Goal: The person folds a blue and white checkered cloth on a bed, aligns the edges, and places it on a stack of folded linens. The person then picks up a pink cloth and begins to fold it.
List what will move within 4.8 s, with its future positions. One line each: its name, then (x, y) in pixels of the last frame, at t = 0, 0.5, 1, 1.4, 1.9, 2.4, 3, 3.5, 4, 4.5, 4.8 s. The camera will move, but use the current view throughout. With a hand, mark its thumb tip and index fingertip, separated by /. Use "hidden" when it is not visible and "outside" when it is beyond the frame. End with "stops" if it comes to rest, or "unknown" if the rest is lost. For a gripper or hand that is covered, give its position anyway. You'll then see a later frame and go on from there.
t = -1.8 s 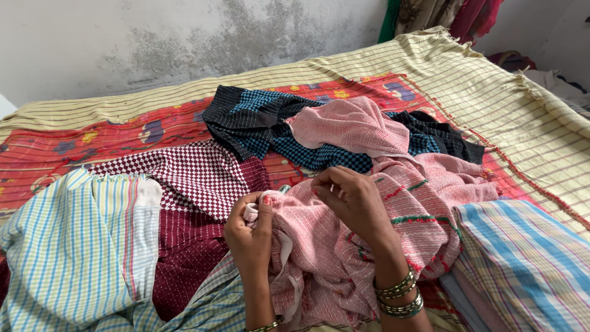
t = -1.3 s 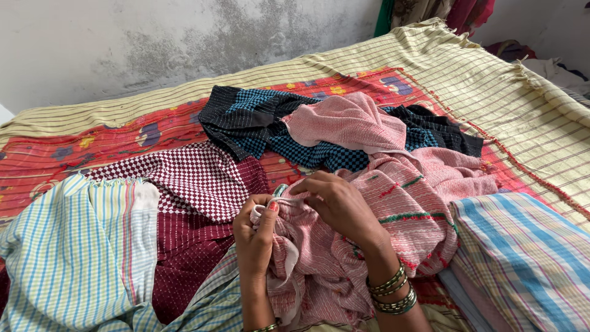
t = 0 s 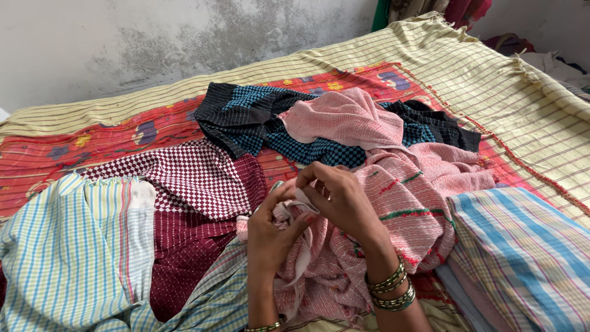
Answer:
pink striped cloth: (378, 198) (383, 200) (381, 195) (354, 214) (357, 203) (360, 207) (362, 213) (342, 212) (367, 212) (360, 205) (361, 210)
left hand: (316, 217)/(293, 182) (303, 204)/(299, 199) (299, 205)/(304, 200) (298, 210)/(304, 204) (253, 200)/(262, 196) (219, 207)/(192, 200) (293, 210)/(289, 206) (153, 225)/(165, 213) (269, 231)/(280, 215) (259, 221)/(269, 214) (256, 221)/(256, 210)
right hand: (303, 187)/(306, 180) (307, 189)/(313, 180) (318, 210)/(308, 197) (359, 198)/(341, 187) (406, 180)/(395, 156) (310, 190)/(315, 183) (317, 215)/(325, 198) (456, 133)/(455, 136) (278, 226)/(253, 187) (279, 250)/(250, 206) (278, 231)/(269, 215)

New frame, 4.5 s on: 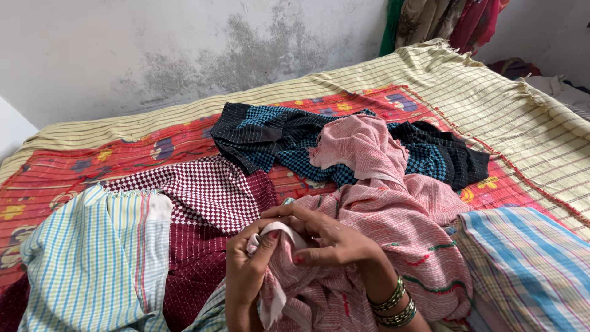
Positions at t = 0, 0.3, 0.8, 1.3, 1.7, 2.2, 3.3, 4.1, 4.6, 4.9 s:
pink striped cloth: (373, 219) (374, 225) (348, 228) (339, 233) (348, 229) (382, 230) (351, 240) (349, 232) (349, 219) (351, 221)
left hand: (276, 233)/(285, 227) (273, 233)/(273, 223) (220, 233)/(223, 229) (185, 245)/(199, 249) (249, 211)/(223, 198) (292, 224)/(291, 215) (242, 228)/(244, 220) (244, 220)/(230, 199) (237, 231)/(231, 191) (265, 238)/(262, 188)
right hand: (296, 260)/(269, 218) (294, 243)/(285, 227) (383, 175)/(379, 161) (390, 190)/(391, 182) (351, 188)/(352, 180) (323, 213)/(315, 198) (326, 201)/(324, 188) (368, 172)/(362, 165) (304, 228)/(300, 210) (283, 235)/(277, 211)

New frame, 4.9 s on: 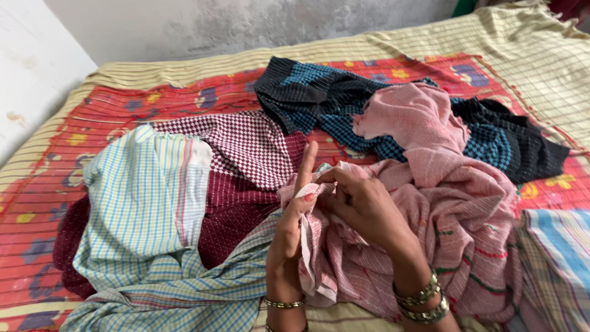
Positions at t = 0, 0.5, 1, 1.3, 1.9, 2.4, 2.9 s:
pink striped cloth: (404, 196) (404, 209) (408, 189) (408, 209) (408, 213) (407, 203) (407, 196)
left hand: (310, 199)/(311, 147) (403, 241)/(373, 189) (313, 177)/(315, 173) (310, 180)/(317, 176) (347, 194)/(336, 184) (357, 218)/(344, 205) (309, 180)/(322, 180)
right hand: (326, 199)/(323, 174) (414, 149)/(419, 147) (528, 135)/(526, 144) (356, 193)/(358, 149) (350, 216)/(356, 212) (427, 148)/(423, 140) (499, 134)/(498, 133)

